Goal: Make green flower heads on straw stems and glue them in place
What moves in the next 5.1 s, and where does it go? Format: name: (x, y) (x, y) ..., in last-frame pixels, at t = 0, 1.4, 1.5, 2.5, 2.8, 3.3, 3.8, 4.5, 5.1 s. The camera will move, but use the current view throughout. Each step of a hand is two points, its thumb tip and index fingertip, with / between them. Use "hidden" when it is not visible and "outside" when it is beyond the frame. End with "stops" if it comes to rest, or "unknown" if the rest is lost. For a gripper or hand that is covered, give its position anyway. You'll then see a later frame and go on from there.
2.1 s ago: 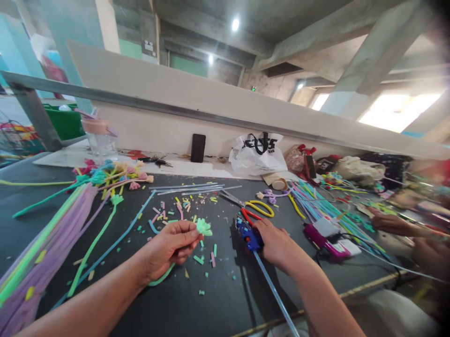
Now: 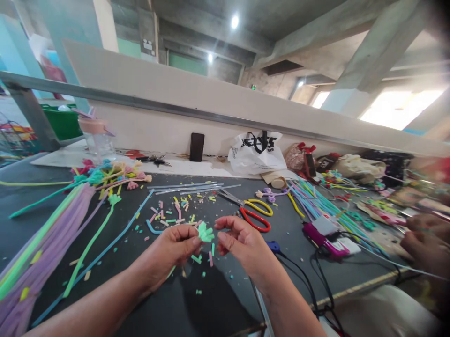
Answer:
green pipe-cleaner flower with stem: (205, 234) (212, 246) (212, 246) (206, 236) (205, 236) (207, 239) stops
left hand: (204, 237)/(198, 250) (212, 251)/(207, 263) (211, 251)/(210, 264) (203, 241)/(196, 254) (203, 241)/(198, 256) (205, 243)/(201, 260) (206, 246)/(202, 265) (211, 251)/(207, 256) (205, 245)/(203, 259)
right hand: (217, 234)/(217, 226) (218, 239)/(218, 247) (219, 238)/(218, 246) (214, 244)/(216, 241) (216, 240)/(214, 243) (217, 241)/(217, 253) (218, 241)/(219, 253) (217, 248)/(213, 238) (213, 243)/(209, 235)

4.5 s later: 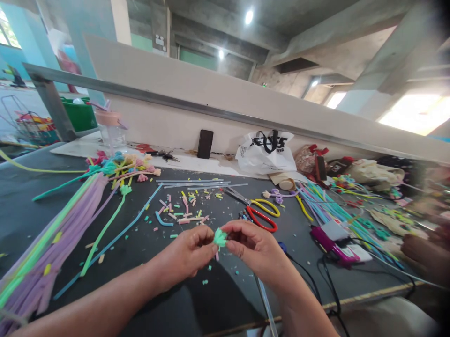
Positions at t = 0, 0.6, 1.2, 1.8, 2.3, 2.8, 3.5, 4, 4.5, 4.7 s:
left hand: (220, 245)/(215, 251) (213, 240)/(211, 253) (217, 239)/(212, 254) (221, 243)/(216, 254) (222, 237)/(215, 254) (213, 243)/(210, 257) (224, 244)/(222, 255) (225, 250)/(220, 266) (199, 246)/(217, 240) (202, 244)/(215, 247)
right hand: (226, 243)/(222, 234) (222, 239)/(218, 230) (224, 238)/(219, 227) (223, 241)/(218, 230) (236, 233)/(230, 224) (224, 234)/(223, 234) (228, 235)/(231, 237) (225, 239)/(224, 248) (241, 228)/(235, 220) (240, 226)/(234, 221)

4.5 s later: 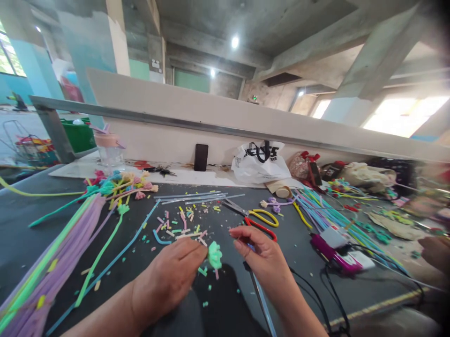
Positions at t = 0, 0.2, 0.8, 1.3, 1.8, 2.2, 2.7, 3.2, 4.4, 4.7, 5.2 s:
green pipe-cleaner flower with stem: (214, 256) (213, 258) (191, 225) (204, 241) (202, 233) (213, 249) (214, 256) (215, 256) (199, 224) stops
blue hot glue gun: (250, 249) (250, 249) (250, 249) (250, 249) (250, 249) (250, 249) (250, 249) (250, 249) (254, 240) (234, 273) (233, 270)
left hand: (195, 264)/(213, 257) (198, 262)/(210, 265) (190, 237)/(188, 248) (202, 250)/(211, 256) (199, 236)/(213, 250) (213, 249)/(218, 267) (211, 257)/(223, 277) (214, 259)/(214, 273) (198, 236)/(202, 241) (202, 235)/(202, 243) (205, 236)/(202, 248)
right hand: (236, 242)/(230, 234) (235, 241)/(229, 236) (233, 240)/(227, 236) (235, 244)/(229, 243) (231, 242)/(225, 240) (225, 245)/(219, 243) (222, 249)/(220, 252) (223, 250)/(220, 253) (260, 252)/(254, 234) (237, 270)/(232, 266) (235, 266)/(233, 269)

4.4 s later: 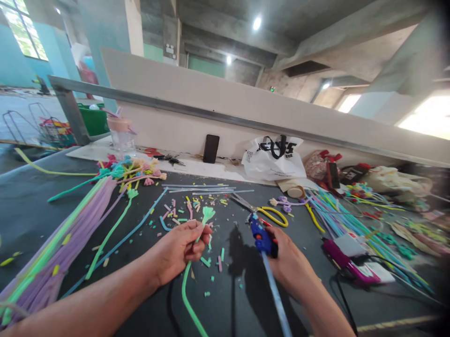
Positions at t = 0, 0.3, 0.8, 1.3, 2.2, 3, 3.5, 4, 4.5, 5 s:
blue hot glue gun: (263, 239) (241, 270) (240, 267) (240, 267) (243, 269) (240, 274) (237, 271) (256, 268) (252, 275) (249, 278)
left hand: (206, 228)/(210, 234) (210, 228)/(209, 236) (213, 230)/(209, 241) (213, 230)/(208, 241) (212, 232)/(210, 241) (204, 234)/(200, 247) (198, 232)/(196, 248) (205, 227)/(197, 230) (206, 225)/(201, 231) (210, 236)/(206, 241)
right hand: (268, 252)/(263, 232) (244, 267)/(239, 263) (242, 263)/(239, 265) (244, 261)/(241, 269) (244, 262)/(241, 267) (239, 265)/(237, 270) (237, 266)/(235, 267) (246, 265)/(246, 264) (243, 266)/(242, 271) (241, 268)/(238, 271)

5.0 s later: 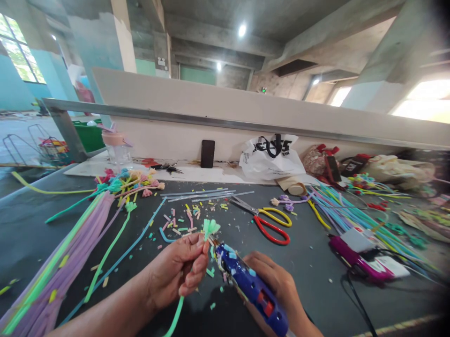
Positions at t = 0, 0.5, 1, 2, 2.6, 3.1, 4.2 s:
green pipe-cleaner flower with stem: (210, 228) (210, 230) (206, 222) (233, 271) (217, 241) (204, 221) (221, 246)
blue hot glue gun: (252, 286) (251, 285) (257, 276) (244, 251) stops
short green pipe-cleaner piece: (226, 265) (226, 265) (226, 265) (226, 265) (226, 265) (226, 265) (239, 254)
left hand: (208, 245)/(204, 251) (210, 242)/(204, 252) (206, 236)/(202, 244) (208, 284)/(223, 274) (216, 258)/(211, 269) (202, 234)/(198, 242) (216, 247)/(210, 253)
right hand: (243, 276)/(240, 279) (242, 278)/(241, 280) (251, 270)/(247, 269) (262, 252)/(258, 250) (254, 258)/(253, 264) (240, 254)/(234, 254) (247, 255)/(242, 254)

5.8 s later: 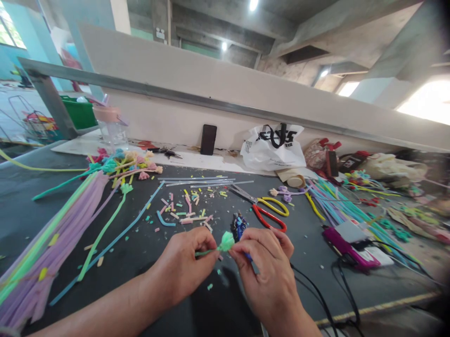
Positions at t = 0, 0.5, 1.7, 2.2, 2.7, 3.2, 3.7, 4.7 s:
right hand: (236, 245)/(234, 255) (234, 245)/(231, 257) (239, 255)/(237, 257) (240, 250)/(240, 258) (238, 251)/(237, 258) (239, 251)/(237, 260) (238, 251)/(236, 260) (223, 253)/(219, 238)

